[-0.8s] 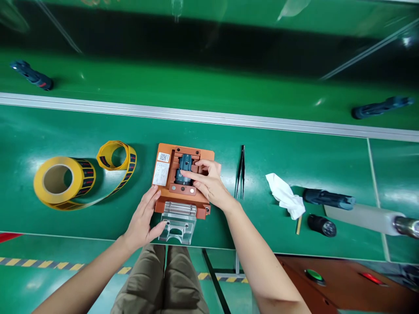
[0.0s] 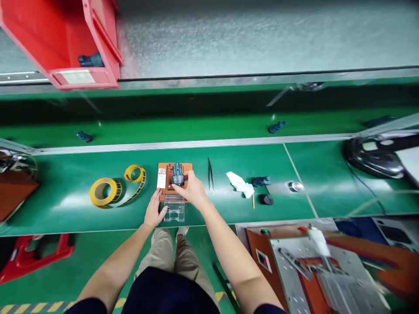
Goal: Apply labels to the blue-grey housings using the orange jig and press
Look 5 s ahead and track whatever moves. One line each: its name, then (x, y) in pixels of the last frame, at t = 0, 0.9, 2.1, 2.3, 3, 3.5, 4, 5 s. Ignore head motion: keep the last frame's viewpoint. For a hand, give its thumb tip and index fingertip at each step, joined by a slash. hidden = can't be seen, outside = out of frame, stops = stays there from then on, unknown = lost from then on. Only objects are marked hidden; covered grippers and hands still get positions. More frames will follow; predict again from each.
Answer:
blue-grey housing: (178, 174) (187, 277) (180, 308) outside outside hidden outside outside
left hand: (165, 205)/(162, 190) (187, 271)/(203, 241) (199, 277)/(214, 256) (194, 297)/(211, 265) outside unknown
right hand: (173, 186)/(181, 175) (194, 270)/(196, 263) (162, 308)/(198, 271) outside/(194, 280) outside outside outside outside

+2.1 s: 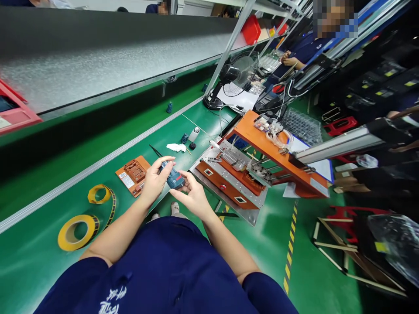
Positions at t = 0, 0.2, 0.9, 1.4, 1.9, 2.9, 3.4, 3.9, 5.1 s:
blue-grey housing: (173, 176) (175, 179) (210, 178) (250, 180) (262, 190) (248, 191) (239, 189) (239, 189) (242, 192)
left hand: (172, 164)/(174, 160) (174, 170)/(175, 163) (219, 187)/(207, 163) (252, 177)/(240, 163) (271, 195)/(261, 193) (246, 195)/(244, 188) (236, 192)/(236, 186) (236, 193)/(236, 187) (239, 197)/(240, 190)
right hand: (171, 192)/(175, 173) (173, 195)/(177, 178) (206, 193)/(211, 176) (243, 191)/(253, 178) (260, 197)/(262, 192) (254, 188)/(250, 190) (245, 185)/(241, 187) (246, 186)/(242, 188) (249, 189)/(245, 191)

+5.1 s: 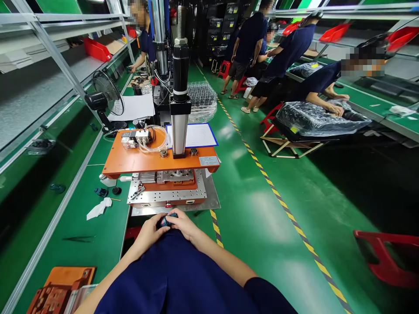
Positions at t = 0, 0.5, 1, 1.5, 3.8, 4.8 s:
blue-grey housing: (167, 220) (169, 220) (169, 220) (167, 218) (151, 258) outside
left hand: (167, 227)/(168, 215) (169, 228)/(170, 216) (169, 229)/(169, 216) (168, 225)/(168, 215) (147, 255)/(144, 242) outside
right hand: (165, 217)/(169, 216) (167, 218)/(170, 216) (166, 219)/(169, 217) (170, 210)/(171, 211) (153, 254)/(153, 249) (90, 313)/(95, 309)

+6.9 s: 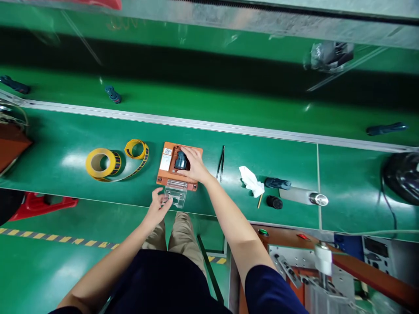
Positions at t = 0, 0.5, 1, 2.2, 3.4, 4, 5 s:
black tweezers: (221, 162) (221, 162) (218, 160) (233, 166) (192, 145) (207, 151) (208, 152)
clear hinged jig cover: (175, 196) (180, 173) stops
left hand: (170, 198)/(162, 189) (172, 171)/(175, 169) (112, 178)/(106, 166) (143, 139)/(139, 133) (150, 145)/(144, 144) (176, 187)/(181, 179) (179, 188)/(183, 176)
right hand: (177, 171)/(180, 148) (214, 170)/(224, 166) (216, 171)/(221, 169) (224, 171)/(225, 170) (176, 151)/(181, 149) (192, 157)/(196, 156) (192, 158)/(196, 157)

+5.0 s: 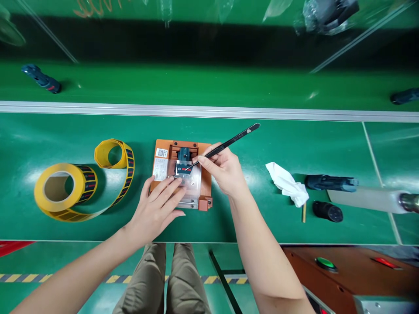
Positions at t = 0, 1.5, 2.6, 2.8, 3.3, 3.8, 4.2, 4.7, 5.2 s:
black tweezers: (225, 144) (243, 165) stops
blue-grey housing: (184, 161) (184, 161) (200, 182) outside hidden hidden hidden hidden hidden
left hand: (182, 209)/(187, 189) (166, 214)/(161, 186) (163, 214)/(152, 187) (187, 268)/(183, 217) unknown
right hand: (200, 158)/(204, 155) (193, 184)/(182, 176) (189, 208)/(206, 182) outside/(271, 296) unknown

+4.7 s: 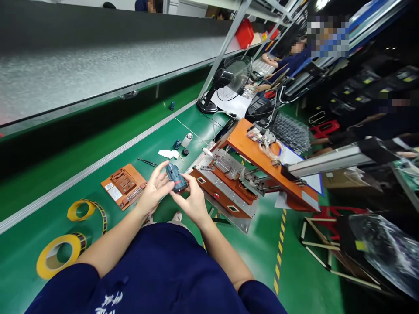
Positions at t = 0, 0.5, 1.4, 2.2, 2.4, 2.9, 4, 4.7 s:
blue-grey housing: (176, 177) (206, 184) (244, 186) (244, 191) (244, 193) (247, 196) (253, 200) (258, 202)
left hand: (173, 180)/(169, 162) (201, 174)/(202, 169) (245, 181)/(238, 171) (243, 185)/(239, 175) (243, 187)/(239, 176) (247, 189)/(241, 178) (252, 192)/(246, 181) (255, 195)/(249, 182)
right hand: (172, 192)/(178, 175) (197, 198)/(208, 182) (239, 201)/(250, 184) (246, 200)/(253, 197) (247, 201)/(253, 199) (252, 203)/(253, 201) (259, 206)/(267, 206) (262, 209)/(272, 210)

